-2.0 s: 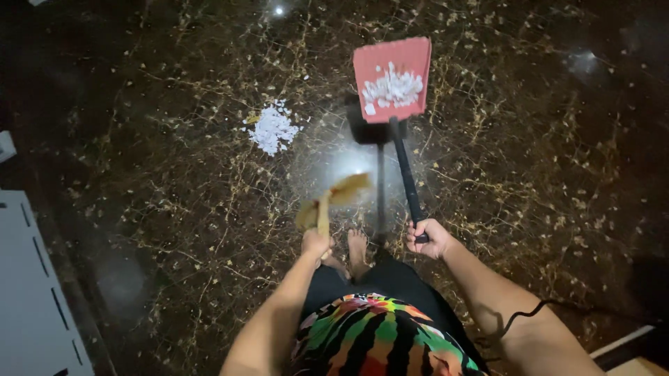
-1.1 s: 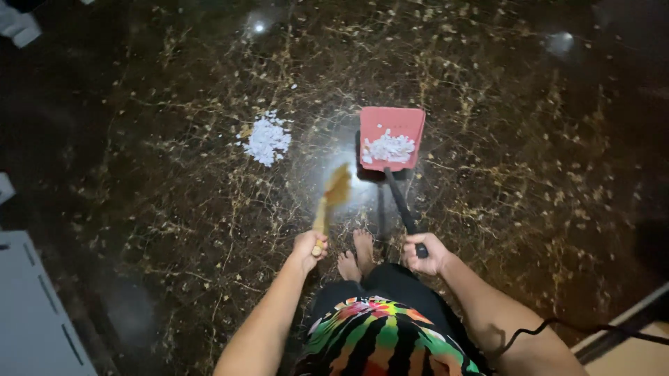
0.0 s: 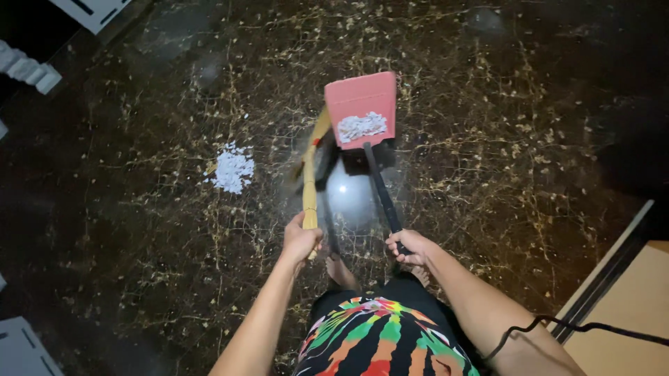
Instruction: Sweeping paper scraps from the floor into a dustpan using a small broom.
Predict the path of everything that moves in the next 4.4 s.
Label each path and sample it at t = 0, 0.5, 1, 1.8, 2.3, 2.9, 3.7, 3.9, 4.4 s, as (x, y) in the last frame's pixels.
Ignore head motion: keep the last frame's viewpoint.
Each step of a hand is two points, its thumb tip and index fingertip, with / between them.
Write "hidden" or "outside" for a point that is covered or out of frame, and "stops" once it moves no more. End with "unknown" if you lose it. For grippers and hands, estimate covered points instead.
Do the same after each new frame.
small straw broom: (310, 157) (374, 165) (435, 167) (498, 119) (546, 114) (643, 121) outside outside outside
pink dustpan with long black handle: (363, 115) (424, 125) (491, 141) (596, 62) (646, 51) outside outside outside outside
bunch of white paper scraps: (362, 126) (418, 136) (485, 154) (585, 77) (632, 66) outside outside outside hidden
left hand: (319, 234)/(308, 211) (377, 230)/(368, 216) (432, 225)/(420, 212) (500, 175)/(477, 161) (549, 170)/(527, 157) (636, 179)/(626, 167) outside/(663, 185) outside/(654, 188) outside/(652, 188)
right hand: (387, 241)/(392, 238) (447, 240)/(445, 235) (499, 253)/(500, 250) (561, 196)/(563, 194) (596, 180)/(597, 182) outside outside outside outside

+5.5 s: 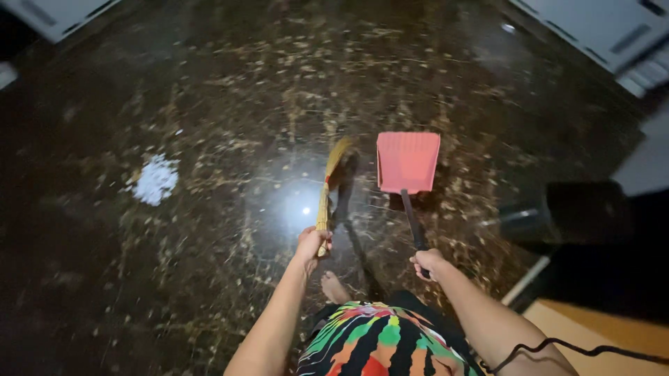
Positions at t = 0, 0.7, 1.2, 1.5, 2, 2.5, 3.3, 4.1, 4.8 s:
small straw broom: (326, 188) (212, 200) (182, 190) (153, 183) (85, 200) (30, 206) (57, 185) (44, 182) (57, 196)
pink dustpan with long black handle: (407, 165) (290, 144) (254, 136) (247, 134) (227, 137) (181, 152) (170, 166) (169, 170) (182, 177)
left hand: (329, 234)/(325, 228) (236, 240)/(235, 237) (208, 226)/(206, 227) (183, 218)/(180, 218) (137, 225)/(133, 226) (81, 231)/(76, 230) (74, 224)/(76, 221) (49, 240)/(52, 229) (47, 259)/(52, 244)
right hand: (412, 258)/(415, 261) (337, 213)/(337, 219) (306, 184)/(306, 189) (297, 177)/(296, 181) (273, 175)/(275, 177) (227, 183)/(229, 182) (211, 196)/(211, 199) (210, 199)/(211, 201) (221, 204)/(222, 204)

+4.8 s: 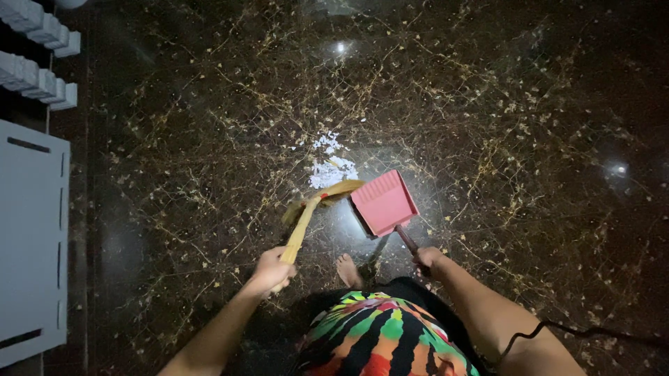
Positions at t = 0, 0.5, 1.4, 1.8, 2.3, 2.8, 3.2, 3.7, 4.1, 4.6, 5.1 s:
small straw broom: (315, 202) (257, 150) (280, 212) (292, 221) (341, 253) (328, 243) (344, 234) (340, 239) (354, 254) (330, 247) (347, 267)
pink dustpan with long black handle: (385, 205) (386, 218) (382, 235) (386, 238) (388, 243) (386, 243) (386, 244) (387, 244) (388, 246) (389, 249) (391, 250)
bunch of white paper scraps: (332, 170) (332, 171) (339, 182) (340, 185) (358, 197) (375, 217) (379, 225) (380, 232) (385, 241) (382, 240) (388, 248)
left hand: (291, 273)/(288, 246) (263, 208)/(259, 196) (259, 270)/(258, 263) (303, 258)/(300, 256) (329, 297)/(331, 300) (302, 321)/(298, 295) (339, 294)/(332, 275) (317, 320)/(316, 294) (333, 318)/(334, 304) (330, 306)/(321, 286) (308, 351)/(303, 322)
right hand: (412, 258)/(414, 260) (419, 251)/(420, 259) (424, 236)/(420, 239) (420, 233)/(419, 240) (425, 240)/(421, 248) (420, 254)/(418, 262) (425, 257)/(419, 266) (422, 265)/(419, 267) (423, 265)/(421, 269) (430, 257)/(426, 261) (425, 271)/(426, 274)

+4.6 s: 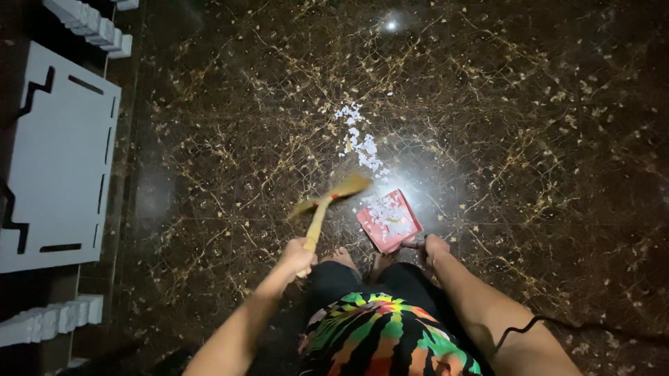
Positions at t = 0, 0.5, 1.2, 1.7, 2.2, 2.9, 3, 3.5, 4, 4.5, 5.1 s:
small straw broom: (323, 204) (331, 220) (305, 193) (301, 198) (308, 228) (332, 199) (335, 218) (367, 266) (390, 243) (482, 302) (574, 349)
pink dustpan with long black handle: (389, 221) (390, 223) (374, 156) (367, 115) (419, 147) (469, 210) (476, 217) (500, 252) (547, 302) (610, 354) outside
bunch of white paper scraps: (388, 216) (391, 223) (375, 152) (373, 121) (422, 154) (470, 218) (475, 226) (498, 259) (540, 306) (599, 357) outside
left hand: (313, 258)/(309, 240) (277, 287)/(280, 264) (282, 251)/(282, 243) (283, 259)/(284, 253) (268, 281)/(277, 261) (301, 254)/(305, 240) (291, 264)/(298, 248) (345, 292)/(345, 296) (384, 300)/(383, 299) (446, 358)/(444, 345) outside/(509, 363)
right hand: (429, 236)/(425, 239) (422, 249)/(421, 252) (424, 297)/(423, 292) (396, 278)/(396, 273) (390, 292)/(392, 288) (400, 333)/(403, 332) (401, 335)/(405, 334) (414, 360)/(417, 359) outside outside outside

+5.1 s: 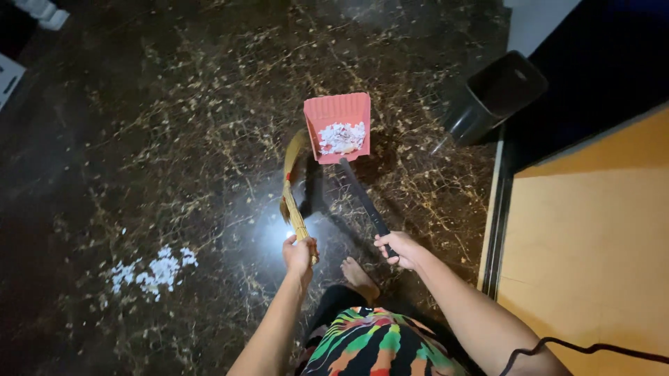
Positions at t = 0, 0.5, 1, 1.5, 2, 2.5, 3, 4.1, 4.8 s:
small straw broom: (287, 188) (316, 164) (342, 145) (383, 121) (435, 111) (457, 114) (448, 118) (451, 129) (427, 151)
pink dustpan with long black handle: (339, 131) (361, 98) (399, 67) (445, 46) (506, 34) (565, 29) (577, 47) (571, 50) (510, 40)
bunch of white paper scraps: (342, 138) (362, 106) (398, 76) (442, 56) (497, 46) (557, 34) (552, 78) hidden hidden
left hand: (312, 240)/(299, 235) (332, 212)/(327, 210) (357, 189)/(352, 184) (405, 169)/(387, 158) (455, 159)/(431, 149) (473, 161)/(458, 151) (465, 167)/(451, 160) (463, 174)/(452, 166) (443, 194)/(430, 185)
right hand: (377, 243)/(378, 239) (392, 214)/(392, 211) (412, 191)/(412, 187) (456, 167)/(454, 164) (507, 146)/(501, 147) (558, 122)/(545, 124) (577, 125)/(558, 121) (584, 127)/(564, 124) (522, 176)/(523, 173)

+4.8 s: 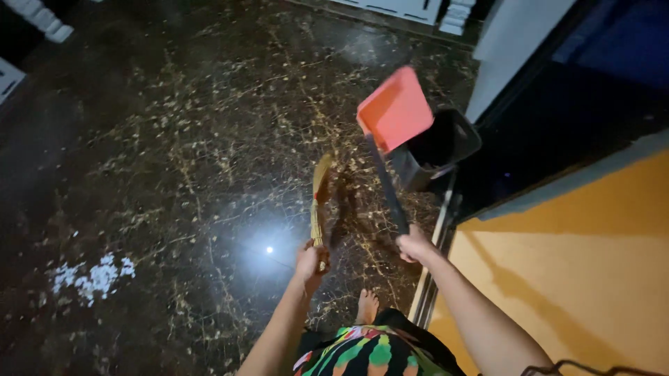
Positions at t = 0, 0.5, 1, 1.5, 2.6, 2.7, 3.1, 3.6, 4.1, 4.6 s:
small straw broom: (317, 205) (275, 220) (257, 214) (225, 260) (238, 242) (225, 245) (111, 264) (177, 220) (147, 270) (28, 284)
pink dustpan with long black handle: (394, 111) (354, 157) (329, 161) (294, 184) (253, 172) (254, 167) (253, 155) (220, 166) (191, 178) (164, 180)
left hand: (324, 250)/(318, 238) (279, 256)/(279, 253) (257, 264)/(257, 265) (211, 290)/(213, 289) (213, 265)/(212, 265) (207, 264)/(209, 264) (160, 268)/(158, 267) (178, 259)/(179, 257) (142, 286)/(145, 287) (55, 297)/(67, 296)
right hand: (399, 243)/(401, 239) (360, 260)/(360, 265) (339, 260)/(343, 265) (308, 267)/(310, 272) (277, 236)/(278, 238) (278, 234)/(279, 235) (274, 220)/(275, 221) (250, 223)/(250, 223) (218, 237)/(219, 237) (195, 240)/(193, 239)

